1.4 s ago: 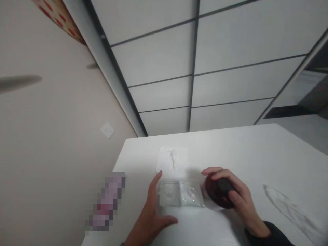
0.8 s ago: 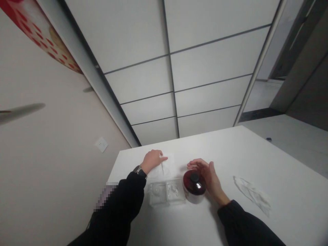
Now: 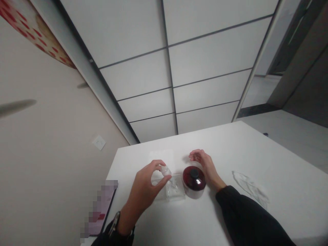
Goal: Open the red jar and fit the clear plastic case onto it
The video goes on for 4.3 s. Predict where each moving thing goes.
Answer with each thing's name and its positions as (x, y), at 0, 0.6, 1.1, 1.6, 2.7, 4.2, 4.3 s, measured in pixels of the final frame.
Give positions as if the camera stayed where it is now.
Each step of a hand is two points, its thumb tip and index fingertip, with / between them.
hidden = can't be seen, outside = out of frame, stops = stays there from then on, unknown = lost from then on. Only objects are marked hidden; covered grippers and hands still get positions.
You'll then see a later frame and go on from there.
white pump head with tube: (166, 172) (173, 182) stops
left hand: (166, 174)/(165, 168) (173, 188)/(174, 181) (172, 189)/(176, 168) (171, 187)/(180, 165) (172, 185)/(176, 162) (172, 189)/(176, 159) (173, 188)/(171, 158)
right hand: (201, 150)/(191, 155) (194, 151)/(188, 158) (191, 153)/(186, 160) (191, 153)/(186, 160) (189, 154)/(186, 160) stops

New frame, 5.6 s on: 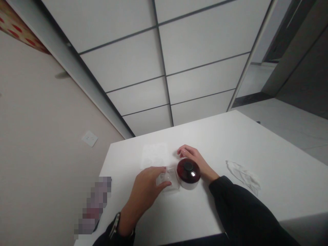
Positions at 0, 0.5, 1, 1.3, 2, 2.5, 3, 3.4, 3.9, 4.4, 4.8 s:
small black screw cap: (189, 166) (189, 166) (189, 166) (189, 166) (187, 169) (186, 169) (187, 167) (185, 160) (182, 151) (185, 155) (181, 153)
left hand: (167, 183)/(166, 171) (166, 182)/(167, 174) (166, 198)/(165, 170) (164, 193)/(165, 173) (166, 196)/(165, 173) (170, 189)/(170, 160) (185, 174)/(192, 170) (192, 155)/(182, 160) (187, 155)/(187, 150) (189, 155)/(190, 151) (135, 167)/(141, 144)
right hand: (181, 149)/(179, 154) (181, 149)/(179, 155) (185, 146)/(181, 153) (192, 172)/(183, 163) (189, 168)/(179, 168) (181, 176)/(180, 163) (180, 178)/(188, 162) (179, 179)/(187, 161) (182, 177)/(188, 162) (184, 176)/(186, 163) (187, 186)/(186, 162)

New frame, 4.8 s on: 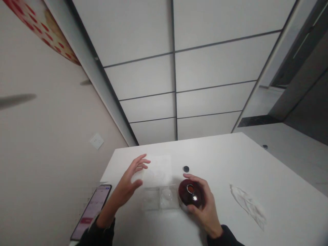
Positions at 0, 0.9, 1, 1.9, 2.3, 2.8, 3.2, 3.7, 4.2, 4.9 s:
left hand: (143, 179)/(149, 155) (152, 201)/(154, 193) (152, 201)/(152, 195) (154, 207)/(149, 196) (154, 206)/(153, 195) (154, 207)/(154, 194) (155, 206)/(151, 190) (155, 206)/(154, 193) stops
right hand: (191, 207)/(191, 181) (155, 222)/(150, 202) (157, 220)/(151, 201) (159, 220)/(151, 205) (159, 220)/(151, 204) (159, 220)/(151, 205) (159, 221)/(151, 205) (158, 219)/(151, 203) (159, 220)/(150, 204) (159, 220)/(151, 207)

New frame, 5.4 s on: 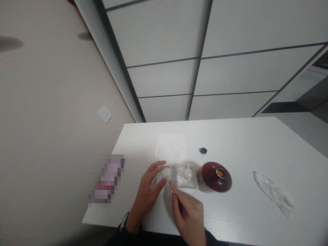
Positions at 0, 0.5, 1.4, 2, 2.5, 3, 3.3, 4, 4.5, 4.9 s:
white pump head with tube: (166, 173) (163, 172) (161, 169) (159, 164) (159, 149) (161, 141) (161, 141) (163, 141) stops
left hand: (166, 178)/(168, 168) (164, 176)/(163, 168) (162, 173)/(160, 165) (161, 168)/(158, 163) (161, 153)/(159, 149) (162, 139)/(159, 135) (163, 141)/(160, 137) (163, 141)/(159, 136) (180, 164)/(185, 153) (184, 177)/(192, 158)
right hand: (175, 195)/(167, 182) (175, 195)/(167, 181) (175, 195)/(167, 181) (176, 195)/(168, 181) (176, 195)/(168, 182) (176, 195)/(168, 182) (175, 195)/(168, 181) (175, 197)/(169, 182) (190, 198)/(185, 182) (194, 197)/(188, 183)

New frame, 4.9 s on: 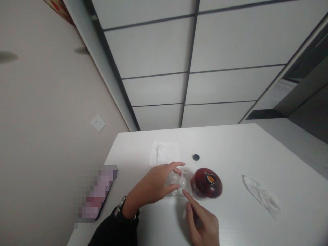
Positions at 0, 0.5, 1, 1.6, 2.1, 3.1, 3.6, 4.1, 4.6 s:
white pump head with tube: (181, 180) (181, 181) (181, 181) (182, 182) (181, 182) (180, 174) (180, 173) (176, 165) (169, 147)
left hand: (179, 186)/(185, 166) (179, 186)/(186, 165) (181, 187)/(187, 166) (182, 191)/(189, 161) (180, 195)/(189, 162) (181, 180)/(184, 158) (182, 179)/(186, 166) (176, 169)/(179, 154) (171, 147)/(174, 135)

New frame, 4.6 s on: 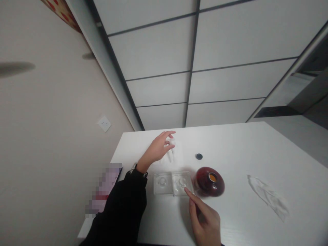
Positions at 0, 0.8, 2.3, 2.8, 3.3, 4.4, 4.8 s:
left hand: (174, 146)/(176, 134) (177, 146)/(176, 140) (171, 145)/(170, 140) unknown
right hand: (191, 201)/(183, 190) (192, 201)/(183, 190) (191, 200)/(184, 189) (191, 201)/(183, 190) (191, 200)/(183, 189) (220, 199)/(246, 192) (203, 190)/(214, 169)

